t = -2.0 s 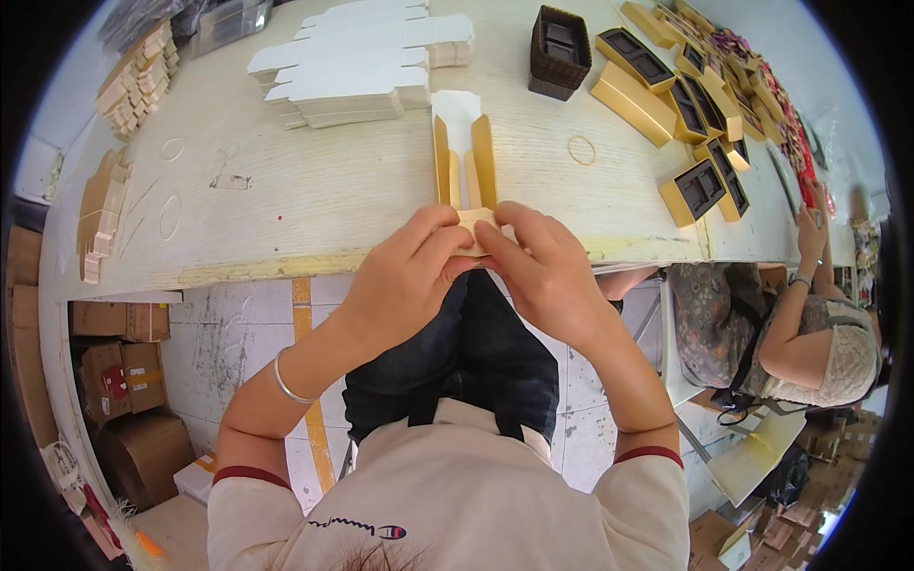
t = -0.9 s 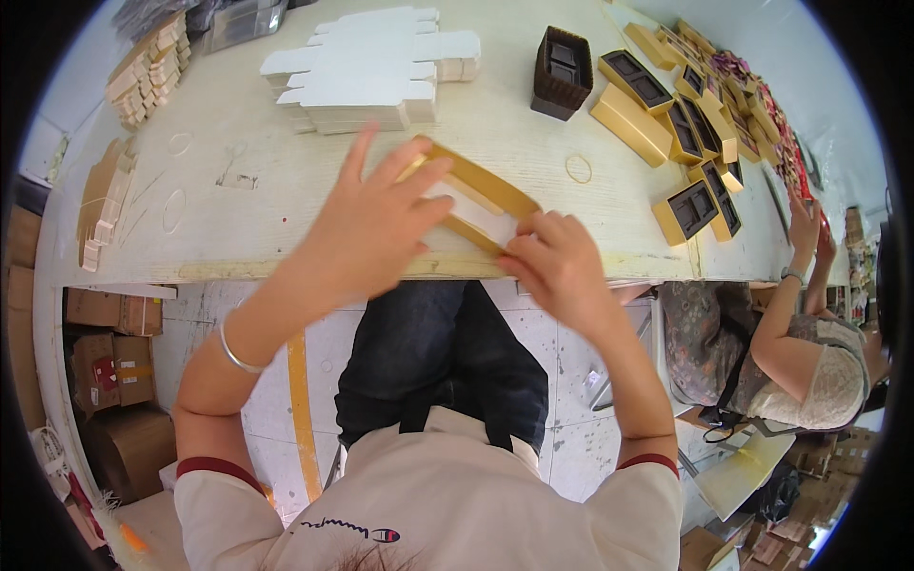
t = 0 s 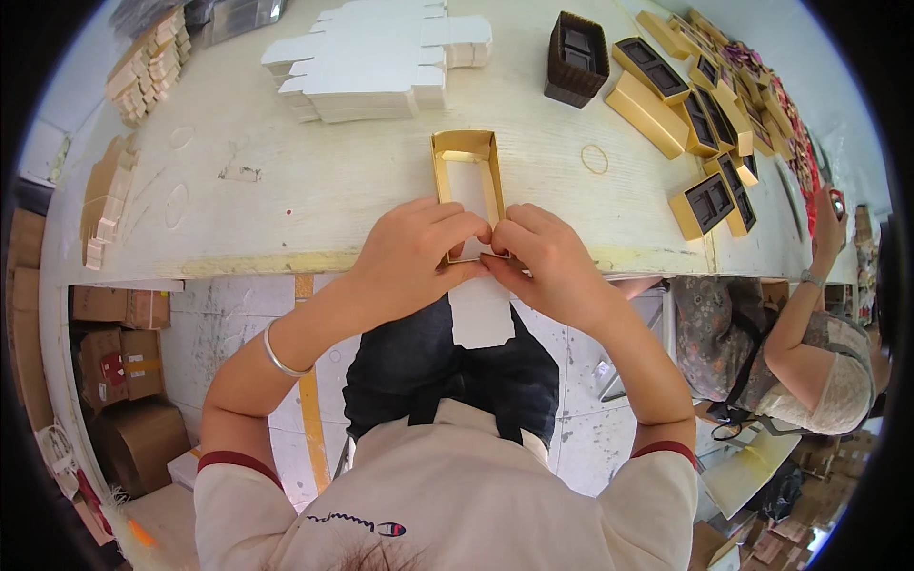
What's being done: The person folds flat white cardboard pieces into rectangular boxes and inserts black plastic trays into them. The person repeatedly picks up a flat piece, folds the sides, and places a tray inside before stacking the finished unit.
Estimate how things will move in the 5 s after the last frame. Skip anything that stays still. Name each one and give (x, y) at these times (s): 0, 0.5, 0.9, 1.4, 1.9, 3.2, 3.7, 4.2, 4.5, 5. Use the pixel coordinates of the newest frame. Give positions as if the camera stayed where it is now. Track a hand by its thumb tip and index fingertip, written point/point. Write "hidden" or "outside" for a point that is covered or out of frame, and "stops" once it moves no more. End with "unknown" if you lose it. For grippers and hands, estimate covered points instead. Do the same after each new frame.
gold and white cardboard box: (470, 200) (471, 205) (467, 200) (471, 199) (463, 209) (515, 188) (506, 181) (481, 160) (495, 196) (483, 201)
black plastic tray: (580, 49) (580, 49) (580, 49) (580, 49) (580, 49) (591, 65) (591, 50) (565, 137) (516, 169) (482, 196)
left hand: (479, 274)/(468, 251) (476, 267)/(479, 222) (471, 249)/(471, 216) (471, 271)/(461, 261) (457, 153)/(460, 139) (545, 251)/(521, 153) (502, 230)/(487, 208) (432, 205)/(428, 132) (431, 219)/(456, 140) (468, 266)/(472, 155)
right hand: (491, 262)/(501, 253) (499, 285)/(493, 260) (483, 251)/(492, 234) (497, 272)/(491, 264) (485, 287)/(492, 273) (577, 64)/(584, 69) (607, 49)/(595, 43) (642, 104)/(609, 100) (580, 161)/(564, 152) (523, 256)/(495, 202)

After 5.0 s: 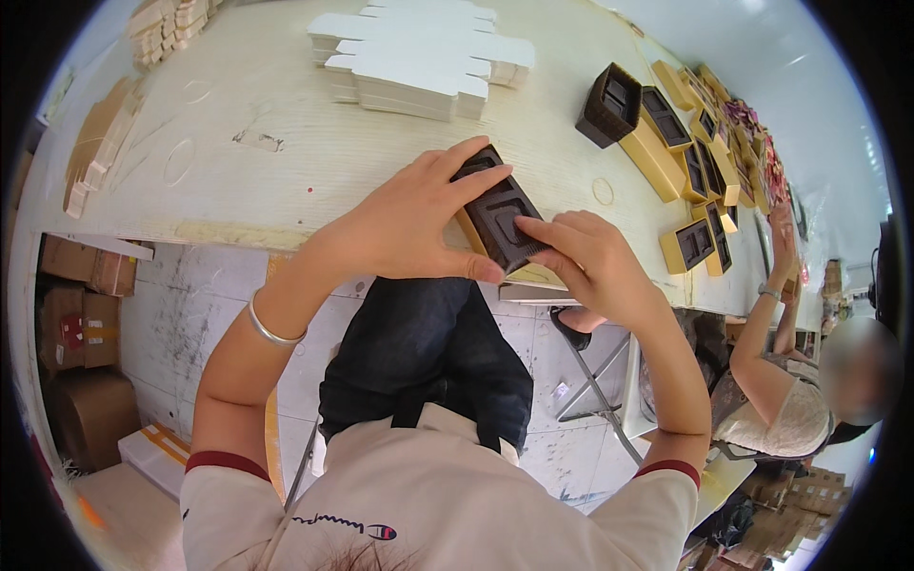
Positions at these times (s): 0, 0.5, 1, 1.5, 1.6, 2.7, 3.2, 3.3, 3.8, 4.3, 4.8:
gold and white cardboard box: (493, 214) (473, 204) (466, 199) (452, 199) (431, 215) (681, 112) stops
black plastic tray: (498, 208) (481, 199) (473, 193) (458, 195) (439, 210) (685, 110) stops
gold and white cardboard box: (420, 41) (420, 41) (420, 41) (420, 41) (420, 41) (421, 40) (425, 43) (418, 45) (562, 123) (518, 206) (508, 220)
left hand: (482, 272)/(503, 169) (485, 244)/(495, 177) (478, 222)/(475, 172) (443, 225)/(450, 179) (411, 205)/(413, 169) (400, 85)/(416, 74) (411, 98)/(414, 83) (405, 90)/(409, 78) (516, 188)/(539, 176) (511, 262)/(517, 234) (497, 247)/(500, 234)
right hand: (535, 270)/(518, 216) (498, 263)/(507, 216) (489, 256)/(502, 210) (462, 252)/(483, 208) (463, 269)/(480, 223) (570, 157)/(574, 141) (567, 149)/(570, 139) (561, 147)/(565, 138) (582, 226)/(607, 196) (538, 275)/(548, 249) (537, 269)/(540, 265)

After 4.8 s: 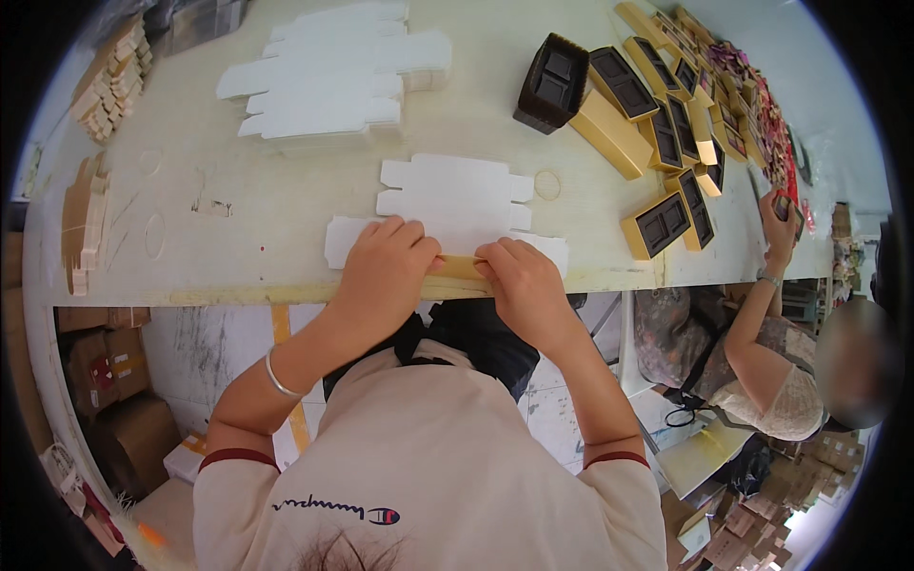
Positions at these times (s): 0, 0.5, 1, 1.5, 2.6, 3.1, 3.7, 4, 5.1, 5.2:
gold and white cardboard box: (450, 228) (473, 243) (445, 237) (446, 250) (460, 242) (457, 229) (444, 218) (447, 216) (432, 249) (436, 255)
left hand: (439, 261)/(439, 249) (437, 274)/(456, 196) (432, 202)/(483, 189) (437, 228)/(452, 229) (414, 291)/(433, 268) (444, 289)/(443, 278) (429, 298)/(446, 269) (431, 274)/(444, 241) (401, 285)/(407, 258) (407, 289)/(415, 259)
right hand: (485, 271)/(486, 268) (461, 359)/(464, 314) (483, 282)/(477, 262) (468, 296)/(463, 284) (462, 302)/(470, 284) (472, 312)/(462, 284) (455, 285)/(461, 276) (456, 285)/(463, 269) (516, 280)/(486, 247) (496, 297)/(466, 270)

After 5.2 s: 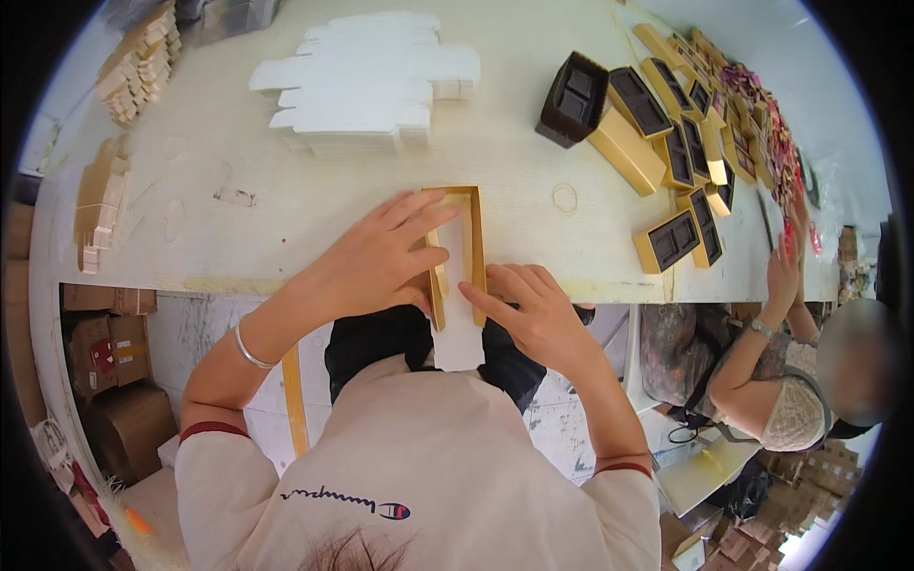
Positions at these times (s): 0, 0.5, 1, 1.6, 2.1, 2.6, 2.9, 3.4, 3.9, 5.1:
gold and white cardboard box: (456, 257) (448, 240) (446, 235) (450, 222) (445, 229) (458, 238) (453, 224) (482, 243) (453, 222) (424, 223)
black plastic tray: (576, 94) (576, 94) (576, 94) (576, 94) (576, 94) (577, 91) (590, 77) (498, 239) (455, 216) (426, 218)
left hand: (424, 289)/(435, 260) (442, 302)/(445, 281) (445, 293)/(449, 280) (444, 278)/(440, 256) (428, 302)/(436, 267) (441, 273)/(453, 202) (439, 269)/(433, 190) (438, 268)/(444, 186) (455, 287)/(473, 187) (438, 272)/(458, 203)
right hand: (510, 303)/(483, 274) (459, 294)/(470, 288) (488, 316)/(469, 293) (464, 285)/(462, 262) (481, 298)/(464, 287) (569, 127)/(574, 113) (583, 119)/(602, 119) (558, 237)/(546, 235) (492, 266)/(478, 218) (446, 291)/(442, 238)

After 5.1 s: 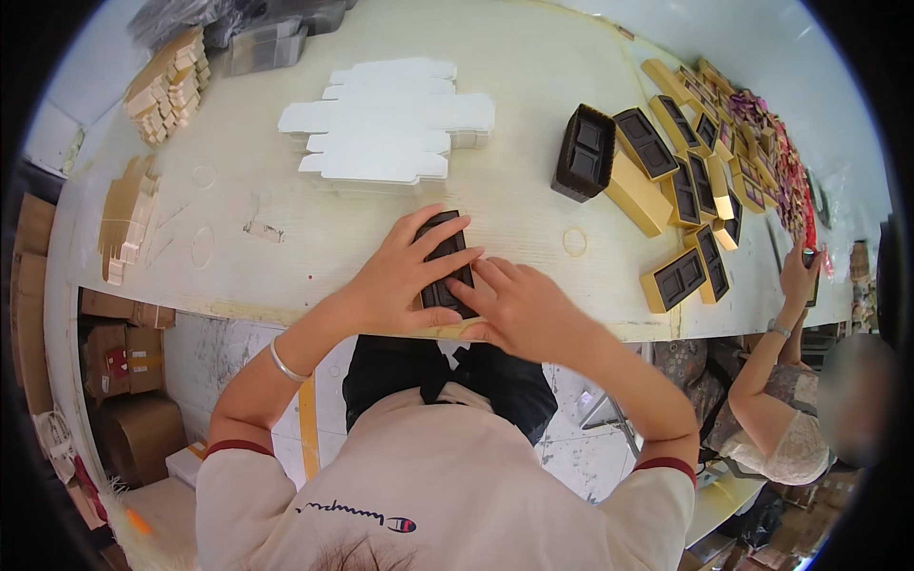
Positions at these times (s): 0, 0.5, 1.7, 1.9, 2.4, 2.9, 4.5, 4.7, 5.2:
gold and white cardboard box: (444, 268) (484, 286) (710, 112) stops
black plastic tray: (446, 264) (488, 282) (714, 106) stops
gold and white cardboard box: (386, 118) (386, 118) (493, 301) (466, 276) (451, 277) (453, 278) (462, 288) (466, 280) (480, 286)
left hand: (456, 315)/(476, 251) (412, 277)/(413, 218) (445, 353)/(452, 353) (465, 331)/(462, 308) (448, 347)/(460, 322) (447, 315)/(447, 288) (438, 306)/(444, 281) (454, 319)/(452, 288) (428, 358)/(450, 314)
right hand: (462, 333)/(460, 283) (514, 329)/(529, 278) (516, 366)/(547, 342) (520, 334)/(524, 311) (492, 347)/(488, 318) (485, 314)/(486, 310) (473, 311)/(479, 303) (522, 308)/(521, 291) (480, 350)/(487, 338)

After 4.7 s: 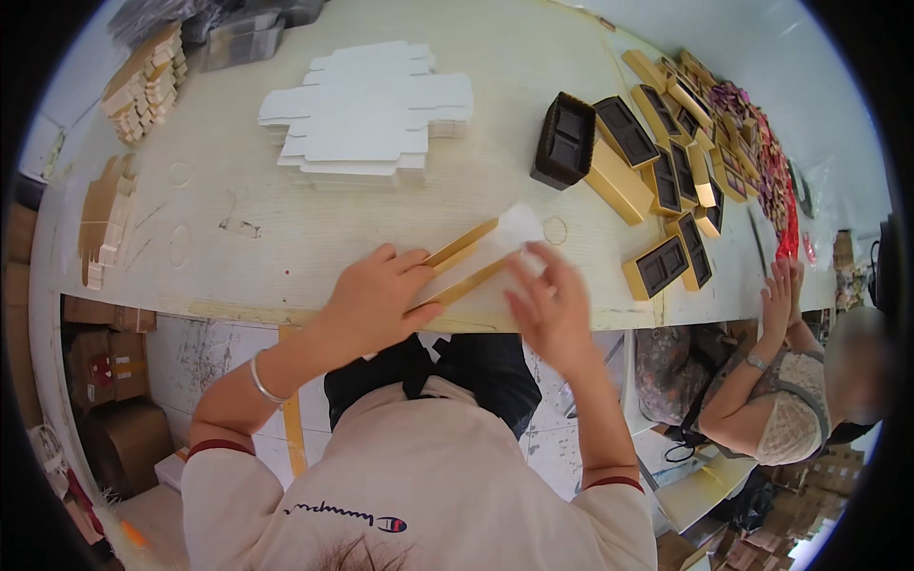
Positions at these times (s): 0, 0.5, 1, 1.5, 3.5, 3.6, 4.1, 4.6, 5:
gold and white cardboard box: (446, 271) (459, 277) (457, 265) (450, 266) (445, 269) (424, 264) (440, 279) (443, 269) (447, 265)
left hand: (434, 311)/(431, 279) (409, 352)/(430, 306) (456, 332)/(445, 307) (457, 326)/(450, 312) (433, 281)/(446, 269) (411, 310)/(422, 293) (418, 324)/(417, 314) (444, 319)/(445, 309) (448, 325)/(445, 318)
right hand: (503, 298)/(501, 280) (461, 342)/(468, 329) (460, 329)/(465, 310) (479, 352)/(468, 328) (464, 298)/(461, 282) (456, 329)/(443, 308) (477, 328)/(473, 313) (470, 338)/(462, 315) (468, 337)/(466, 320)

